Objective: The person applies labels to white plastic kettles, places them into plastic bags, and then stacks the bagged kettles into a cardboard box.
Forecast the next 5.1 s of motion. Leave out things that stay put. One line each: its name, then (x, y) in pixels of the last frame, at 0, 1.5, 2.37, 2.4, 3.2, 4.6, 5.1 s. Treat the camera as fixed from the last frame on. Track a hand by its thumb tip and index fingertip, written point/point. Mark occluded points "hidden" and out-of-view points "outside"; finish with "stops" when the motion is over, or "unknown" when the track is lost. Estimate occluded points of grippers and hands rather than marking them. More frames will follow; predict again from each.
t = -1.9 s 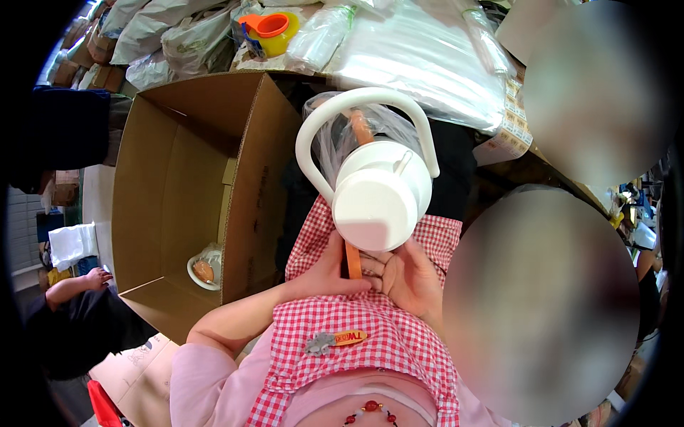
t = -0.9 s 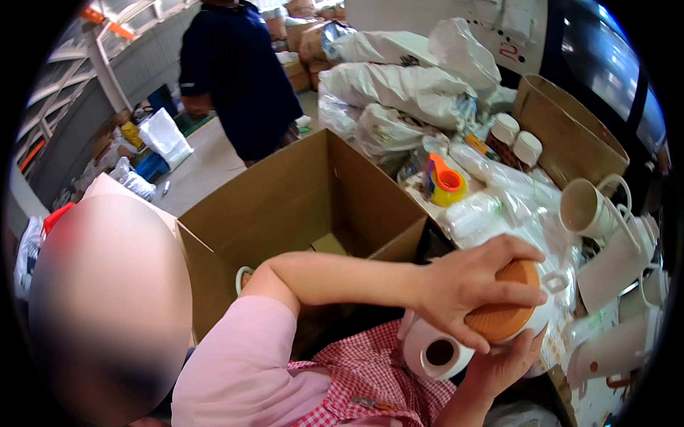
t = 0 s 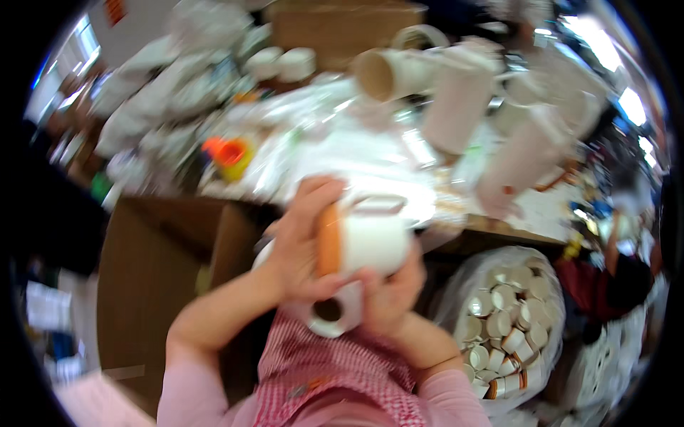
white kettle with orange handle: (321, 294) (318, 282) (242, 309) (220, 309) (209, 300) hidden hidden
orange round cap: (330, 241) (326, 319) (240, 307) (205, 295) (210, 298) hidden hidden
white cup lid: (374, 239) (320, 293) (259, 332) (236, 325) hidden hidden hidden
clear plastic bag: hidden (290, 268) (254, 351) (246, 350) hidden hidden hidden
white kettle with orange handle: (524, 160) (524, 160) (524, 160) (524, 160) (524, 160) (379, 263) (372, 254)
left hand: (349, 281)/(342, 181) (264, 277)/(272, 279) (219, 265)/(209, 246) (186, 266)/(179, 246) (205, 302)/(203, 303) (301, 210)/(316, 216) (292, 274)/(280, 251)
right hand: (355, 272)/(375, 227) (325, 307)/(343, 251) (323, 293)/(353, 234) (335, 284)/(358, 232) (404, 252)/(419, 233) (424, 306)/(429, 295) (481, 317)/(502, 315)

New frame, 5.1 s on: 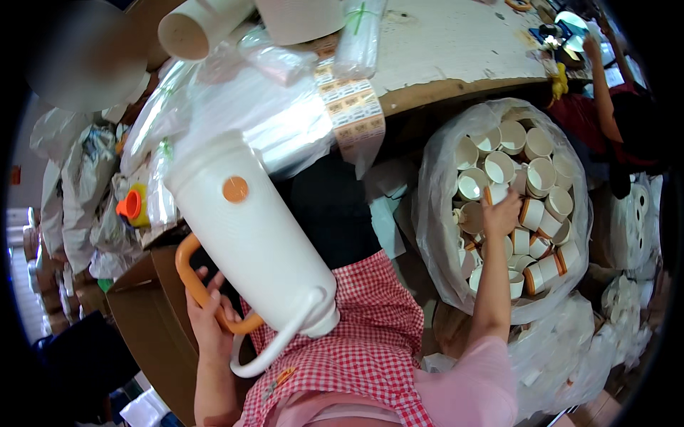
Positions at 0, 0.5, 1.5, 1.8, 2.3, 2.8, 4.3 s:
white kettle with orange handle: (254, 237) (208, 226) (240, 210) (240, 210) (240, 210) (240, 210) (225, 218)
white cup lid with orange top: (498, 195) (297, 312) (296, 308) (296, 308) (296, 308) (296, 308) hidden
small barcode label: hidden hidden hidden hidden hidden (296, 208) (225, 188)
left hand: (217, 289)/(202, 267) (180, 272)/(181, 253) (337, 149)/(328, 130) (346, 135)/(335, 130) (333, 142)/(331, 140) (277, 198)/(277, 195) (280, 271)/(240, 240)
right hand: (486, 200)/(511, 189) (326, 315)/(324, 271) (376, 141)/(374, 125) (375, 139)/(375, 124) (366, 137)/(362, 128) (384, 168)/(391, 155) (227, 178)/(233, 176)

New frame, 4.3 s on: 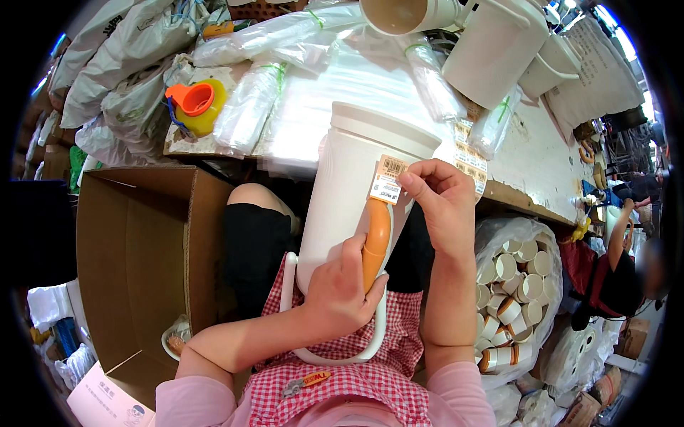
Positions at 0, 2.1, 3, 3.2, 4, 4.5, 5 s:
white kettle with orange handle: (358, 203) (421, 273) (497, 291) (497, 291) (318, 198) (313, 175) (242, 166)
white cup lid with orange top: hidden hidden hidden hidden (315, 330) (322, 336) (198, 345)
small barcode label: (388, 179) (394, 280) hidden hidden hidden hidden (198, 41)
clear plastic bag: hidden (361, 128) (488, 220) (420, 246) (297, 157) (285, 139) (291, 108)
left hand: (380, 280)/(363, 233) (346, 96)/(349, 109) (399, 223)/(405, 224) (337, 310)/(349, 312) (225, 254)/(213, 221) (217, 255)/(201, 220) (324, 367)/(333, 359)
right hand: (403, 176)/(403, 176) (425, 192)/(404, 188) (519, 265)/(512, 260) (440, 267)/(436, 260) (320, 319)/(312, 265) (317, 316)/(322, 251) (339, 272)/(331, 228)

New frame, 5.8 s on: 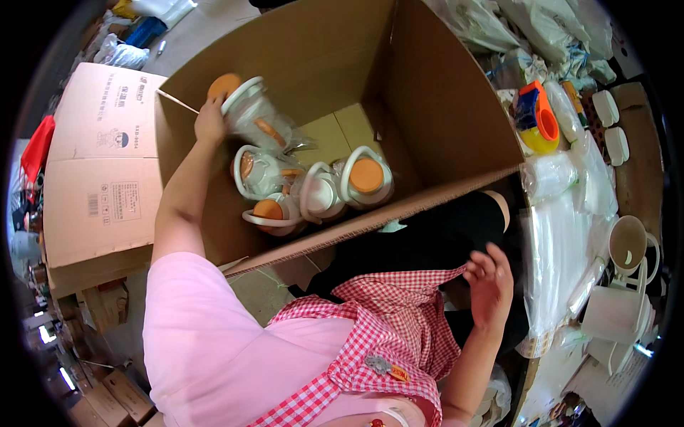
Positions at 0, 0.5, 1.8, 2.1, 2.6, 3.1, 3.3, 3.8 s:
plain white kettle: (613, 314) (613, 314) (615, 351) (584, 391) (610, 377) (594, 367) (584, 400) hidden
left hand: (226, 113)/(232, 90) (262, 118)/(259, 106) (610, 311)/(602, 309) (580, 333)/(577, 339) (496, 371)/(506, 371) (492, 368)/(495, 367) (492, 367)/(495, 367) (503, 361)/(506, 359)
right hand: (506, 276)/(494, 251) (551, 369)/(554, 367) unknown

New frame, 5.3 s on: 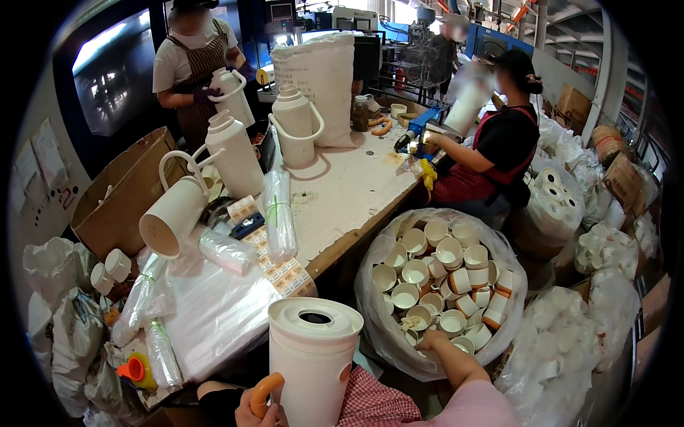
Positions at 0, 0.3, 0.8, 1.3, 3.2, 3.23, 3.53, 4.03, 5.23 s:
strip of barcode labels: (286, 275) (286, 275) (286, 275) (286, 275) (308, 312) (308, 312) (306, 291) (305, 295) (286, 286)
white kettle with orange handle: (312, 365) (304, 373) (252, 355) (218, 363) (222, 366) stops
white cup lid: hidden hidden (409, 315) outside hidden hidden outside stops
left hand: (275, 404)/(266, 385) (273, 417)/(262, 395) (215, 391)/(210, 383) (191, 402)/(193, 400) (282, 252)/(272, 236) (281, 257)/(270, 239) (289, 296)/(279, 284) (323, 317)/(316, 305) (314, 319)/(309, 317)
right hand: (420, 346)/(427, 336) (424, 341)/(421, 332) (420, 311)/(425, 300) (323, 422)/(306, 400) (337, 337)/(337, 334) (334, 338)/(333, 334) (336, 308)/(333, 303) (328, 312)/(329, 303) (320, 310)/(320, 307)

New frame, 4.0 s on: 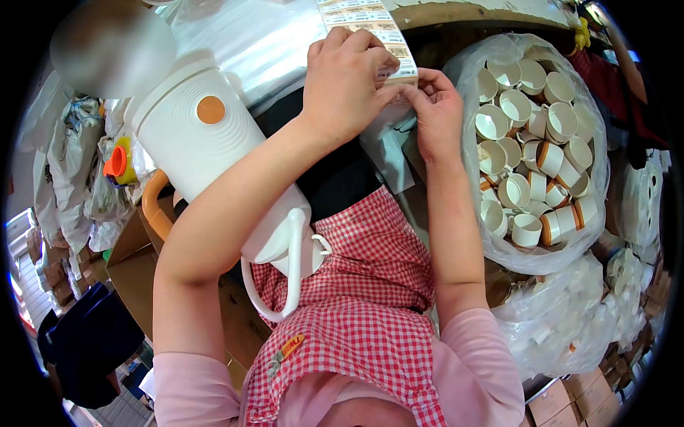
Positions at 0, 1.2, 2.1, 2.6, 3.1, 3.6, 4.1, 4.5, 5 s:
strip of barcode labels: (379, 37) (349, 20) (357, 19) stops
small barcode label: hidden (368, 79) (339, 215) (334, 212) (335, 206) (321, 194) (322, 193) (318, 199) (258, 117)
left hand: (394, 85)/(390, 62) (376, 83)/(370, 77) (330, 208)/(329, 201) (321, 200)/(320, 195) (325, 200)/(322, 192) (305, 187)/(303, 180) (306, 184)/(303, 177) (302, 188)/(297, 181) (231, 113)/(226, 109)
right hand: (403, 82)/(409, 70) (388, 75)/(390, 71) (401, 127)/(399, 128) (346, 133)/(344, 136) (342, 132)/(344, 136) (341, 135)/(343, 140) (344, 137)/(346, 142) (346, 137)/(348, 142) (317, 99)/(320, 83)

